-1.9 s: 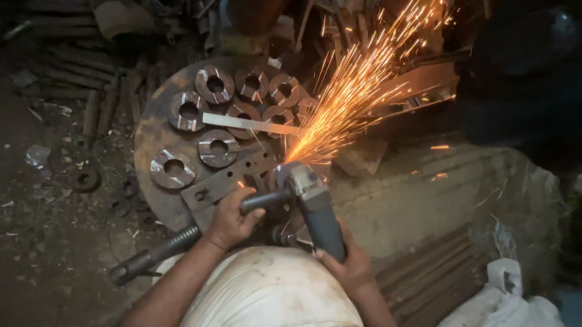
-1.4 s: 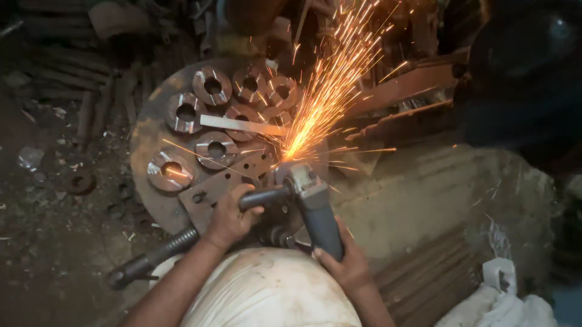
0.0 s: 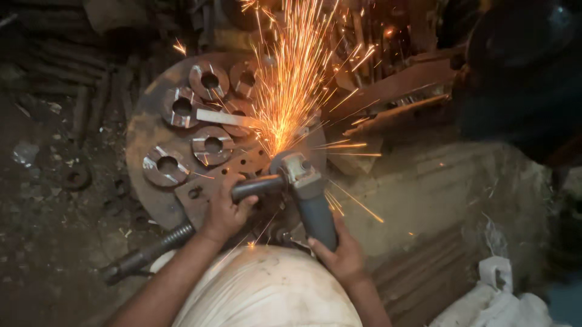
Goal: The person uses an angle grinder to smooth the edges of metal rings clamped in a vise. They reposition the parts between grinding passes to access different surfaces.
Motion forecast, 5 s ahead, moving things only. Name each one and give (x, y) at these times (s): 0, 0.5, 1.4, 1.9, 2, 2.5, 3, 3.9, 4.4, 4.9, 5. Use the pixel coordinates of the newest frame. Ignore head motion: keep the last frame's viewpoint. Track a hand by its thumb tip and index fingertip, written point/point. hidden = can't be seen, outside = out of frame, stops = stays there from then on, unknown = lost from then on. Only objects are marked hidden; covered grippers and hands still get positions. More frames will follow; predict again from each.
grey angle grinder: (310, 198) (314, 208) (312, 202) (315, 210) (313, 201) (315, 208) (314, 198) (316, 204) (310, 196) (315, 202) (311, 196)

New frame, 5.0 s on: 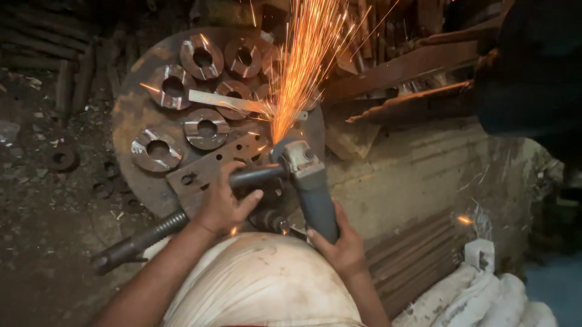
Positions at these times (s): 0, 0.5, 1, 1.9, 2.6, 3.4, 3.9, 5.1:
grey angle grinder: (311, 187) (314, 191) (314, 186) (316, 189) (317, 191) (316, 190) (318, 197) (313, 190)

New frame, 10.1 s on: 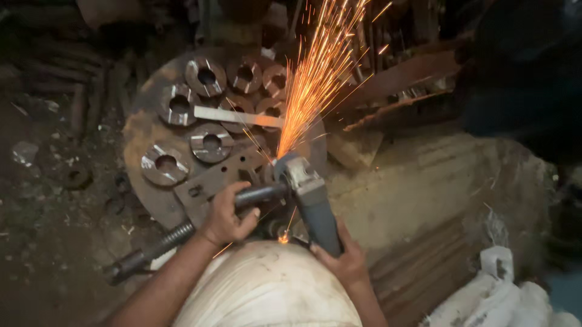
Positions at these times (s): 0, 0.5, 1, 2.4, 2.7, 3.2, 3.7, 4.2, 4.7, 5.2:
left hand: (255, 211)/(246, 183) (255, 211)/(246, 185) (256, 211)/(247, 183) (257, 204)/(243, 171) (258, 203)/(242, 171) (259, 208)/(246, 176) (258, 204)/(240, 174) (260, 212)/(245, 179) (258, 215)/(246, 185) (258, 216)/(247, 189)
right hand: (313, 249)/(337, 217) (313, 248)/(337, 214) (313, 246)/(336, 211) (311, 237)/(336, 206) (313, 237)/(336, 205) (317, 243)/(340, 209) (314, 239)/(336, 206) (317, 245)/(338, 212) (320, 248)/(338, 216) (321, 250)/(339, 217)

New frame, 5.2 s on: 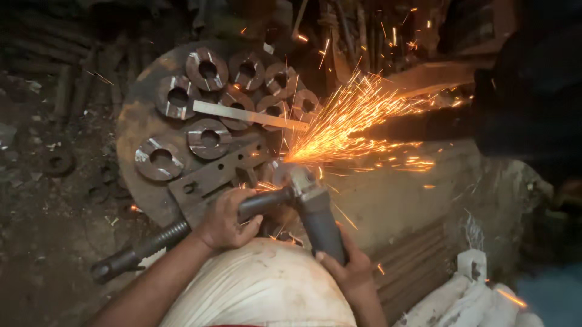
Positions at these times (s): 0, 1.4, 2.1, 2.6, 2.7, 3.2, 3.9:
grey angle grinder: (316, 210) (315, 204) (314, 205) (307, 199) (311, 207) (310, 205) (313, 210)

